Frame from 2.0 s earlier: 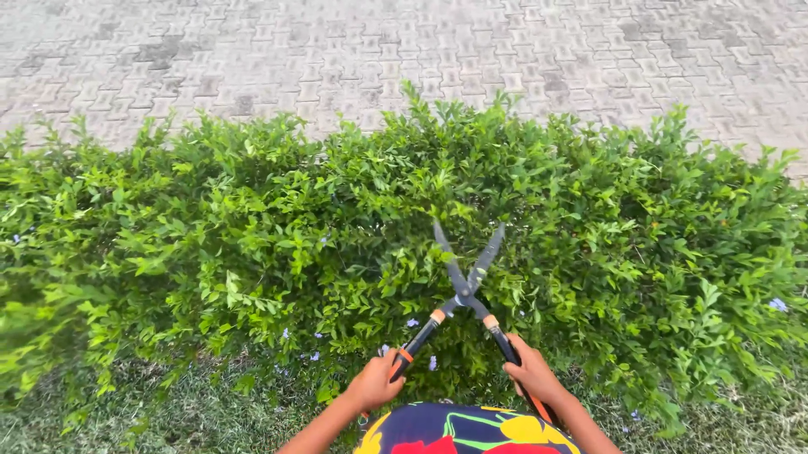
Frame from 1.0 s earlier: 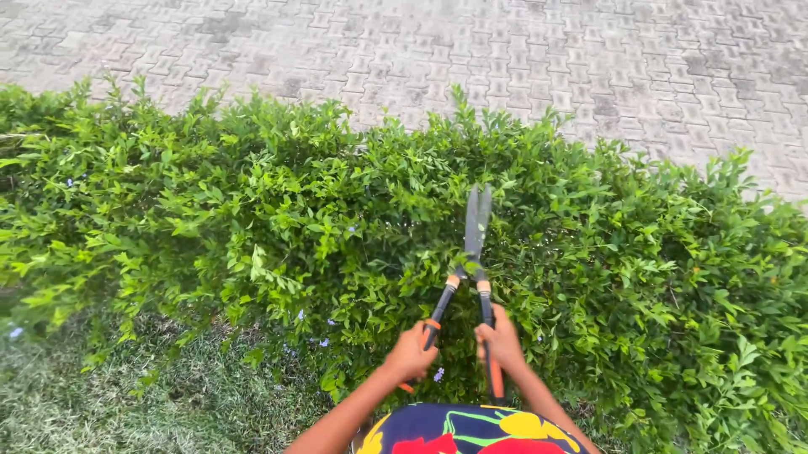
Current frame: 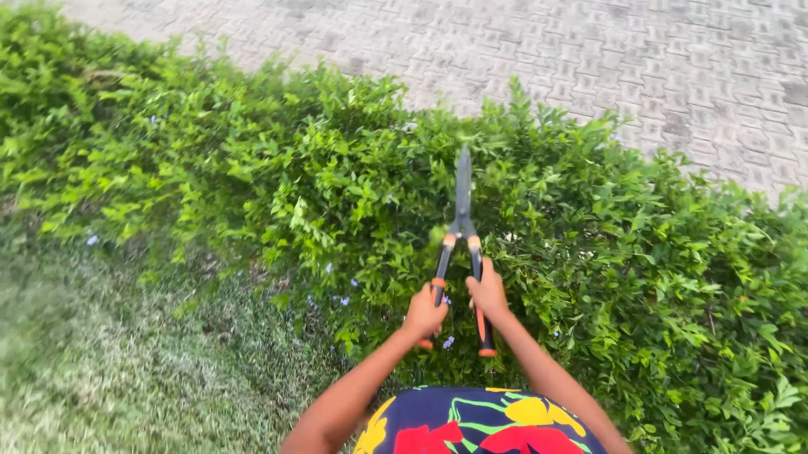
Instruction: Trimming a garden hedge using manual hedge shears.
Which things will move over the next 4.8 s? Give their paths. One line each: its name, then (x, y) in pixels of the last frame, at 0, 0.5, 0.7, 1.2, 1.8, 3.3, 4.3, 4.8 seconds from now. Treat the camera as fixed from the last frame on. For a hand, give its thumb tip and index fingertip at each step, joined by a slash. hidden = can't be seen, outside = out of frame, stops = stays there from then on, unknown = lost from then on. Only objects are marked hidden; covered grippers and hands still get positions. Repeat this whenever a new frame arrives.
hedge shears with black and orange handles: (462, 224) (448, 266) (422, 264) (328, 281) (219, 306) outside outside outside
left hand: (442, 306)/(440, 293) (435, 363)/(423, 349) (421, 370)/(410, 354) (326, 397)/(318, 387) (204, 431)/(194, 417) outside outside outside
right hand: (470, 281)/(474, 269) (457, 333)/(460, 310) (443, 335)/(442, 311) (386, 338)/(378, 313) (300, 340)/(289, 318) outside outside outside

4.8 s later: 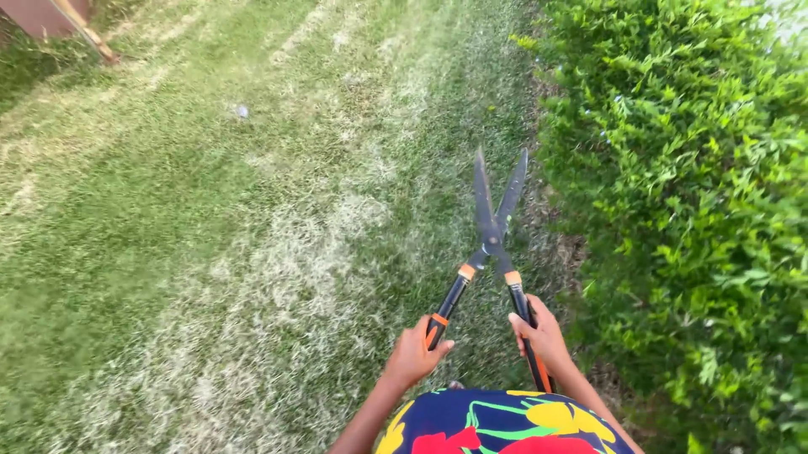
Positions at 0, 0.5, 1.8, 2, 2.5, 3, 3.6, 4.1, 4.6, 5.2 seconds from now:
hedge shears with black and orange handles: (492, 243) (488, 182) (503, 38) (506, 20) (507, 4) outside outside outside outside outside
left hand: (453, 341)/(436, 328) (448, 261)/(435, 248) (468, 79)/(459, 75) (475, 59)/(466, 56) (479, 43)/(473, 46) (477, 33)/(469, 35) (478, 16)/(474, 18) (499, 14)/(496, 16) (493, 9)/(492, 11) (525, 36)/(525, 39)
right hand: (509, 317)/(513, 303) (504, 245)/(510, 231) (507, 79)/(511, 76) (517, 51)/(518, 56) (515, 23)/(516, 28) (507, 1)/(508, 6) outside outside outside outside

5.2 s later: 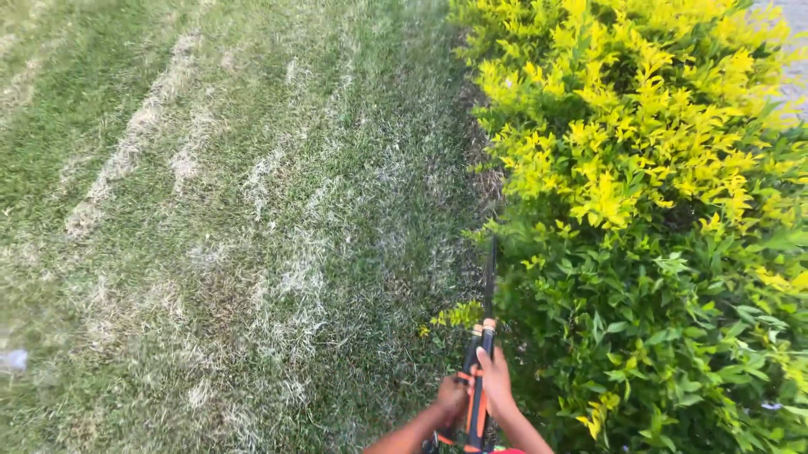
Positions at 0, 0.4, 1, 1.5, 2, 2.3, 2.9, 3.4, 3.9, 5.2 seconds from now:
hedge shears with black and orange handles: (487, 318) (492, 311) (504, 289) (492, 235) (491, 266) (511, 285) (578, 219) (540, 257) (539, 213) (570, 165)
left hand: (470, 381)/(470, 385) (461, 403)/(456, 409) (432, 347)/(426, 345) (460, 311)/(457, 315) (412, 311)/(412, 308) (413, 288)/(410, 284) (521, 295)/(518, 289) (457, 306)/(450, 299) (513, 294)/(508, 288) (499, 217)/(497, 218)
right hand: (479, 351)/(482, 355) (493, 374)/(498, 378) (509, 345)/(514, 348) (480, 277)/(484, 284) (497, 337)/(500, 341) (516, 369)/(519, 368) (568, 277)/(571, 286) (567, 335)/(568, 335) (542, 261)/(549, 267) (544, 206)/(545, 213)

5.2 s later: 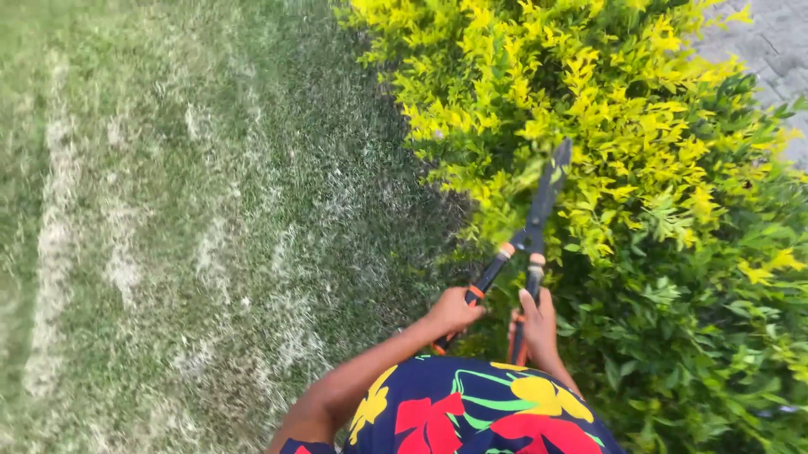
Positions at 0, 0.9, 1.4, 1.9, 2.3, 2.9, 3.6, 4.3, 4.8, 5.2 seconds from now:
hedge shears with black and orange handles: (533, 232) (533, 196) (556, 142) (560, 148) (561, 150) (605, 117) (626, 90) (587, 119) (500, 227) (487, 164)
left hand: (480, 309)/(477, 306) (454, 255)/(445, 247) (488, 205)/(483, 206) (490, 205)/(487, 203) (491, 212)/(488, 211) (536, 192)/(532, 193) (545, 132)/(542, 137) (506, 176)/(513, 173) (418, 256)/(417, 253) (420, 219)/(414, 218)
right hand: (522, 291)/(526, 294) (540, 264)/(543, 265) (543, 203)/(547, 208) (558, 209)/(559, 216) (563, 211)/(564, 217) (588, 172)/(588, 182) (617, 148)/(611, 155) (605, 176)/(599, 181) (552, 292)/(547, 288) (515, 217)/(520, 220)

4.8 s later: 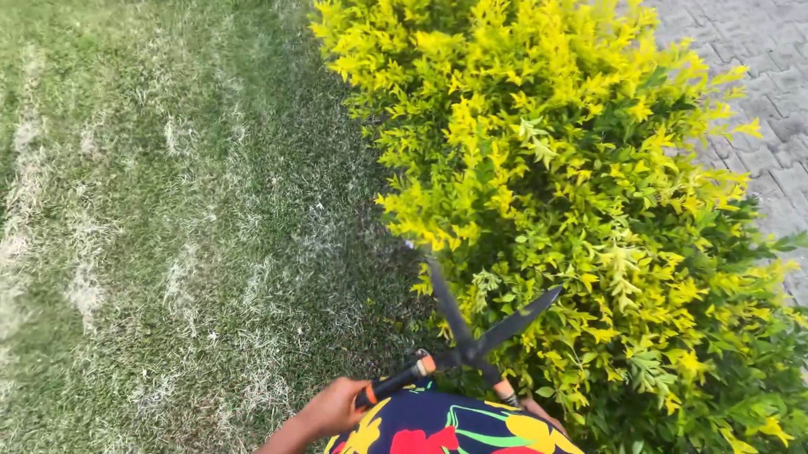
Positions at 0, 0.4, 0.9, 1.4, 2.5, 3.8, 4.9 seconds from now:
hedge shears with black and orange handles: (470, 353) (460, 289) (455, 258) (422, 339) (412, 296) (413, 261) (372, 297)
left hand: (370, 411)/(370, 404) (379, 350)/(374, 345) (417, 348)/(415, 341) (339, 409)/(337, 397) (391, 387)/(385, 382) (390, 332)/(384, 332) (311, 373)/(307, 363)
right hand: (522, 422)/(518, 413) (485, 357)/(491, 358) (460, 313)/(463, 317) (456, 404)/(465, 402) (421, 352)/(427, 354) (424, 298)/(427, 297) (389, 363)/(395, 360)

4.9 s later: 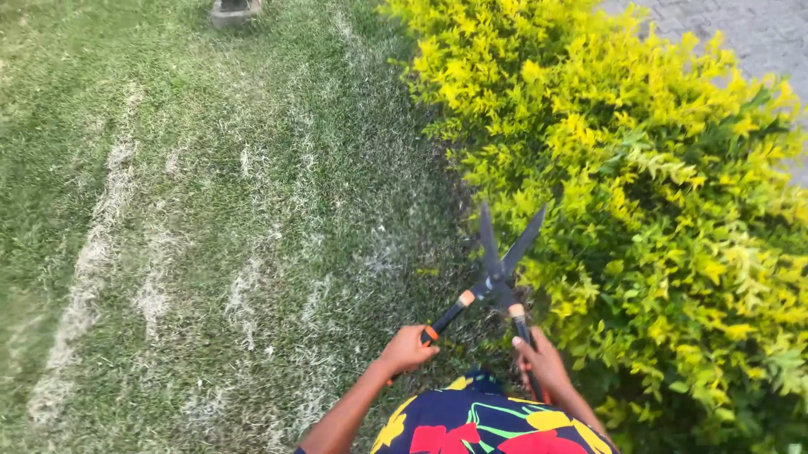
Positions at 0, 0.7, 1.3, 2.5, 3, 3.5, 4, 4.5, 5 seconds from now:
hedge shears with black and orange handles: (496, 280) (545, 213) (576, 161) (514, 83) (520, 79) (586, 93) (613, 89) (609, 122) (619, 114)
left hand: (436, 350)/(428, 343) (477, 270)/(462, 266) (531, 229)/(519, 230) (462, 129)/(461, 127) (454, 114)/(450, 111) (507, 119)/(506, 119) (540, 132)/(541, 133) (522, 114)/(525, 114) (541, 136)/(537, 135)
right hand: (516, 343)/(520, 342) (554, 270)/(556, 275) (565, 202)/(564, 210) (506, 122)/(507, 129) (516, 118)/(517, 126) (572, 126)/(572, 137) (592, 118)/(591, 129) (596, 169)/(591, 177) (604, 151)/(601, 162)

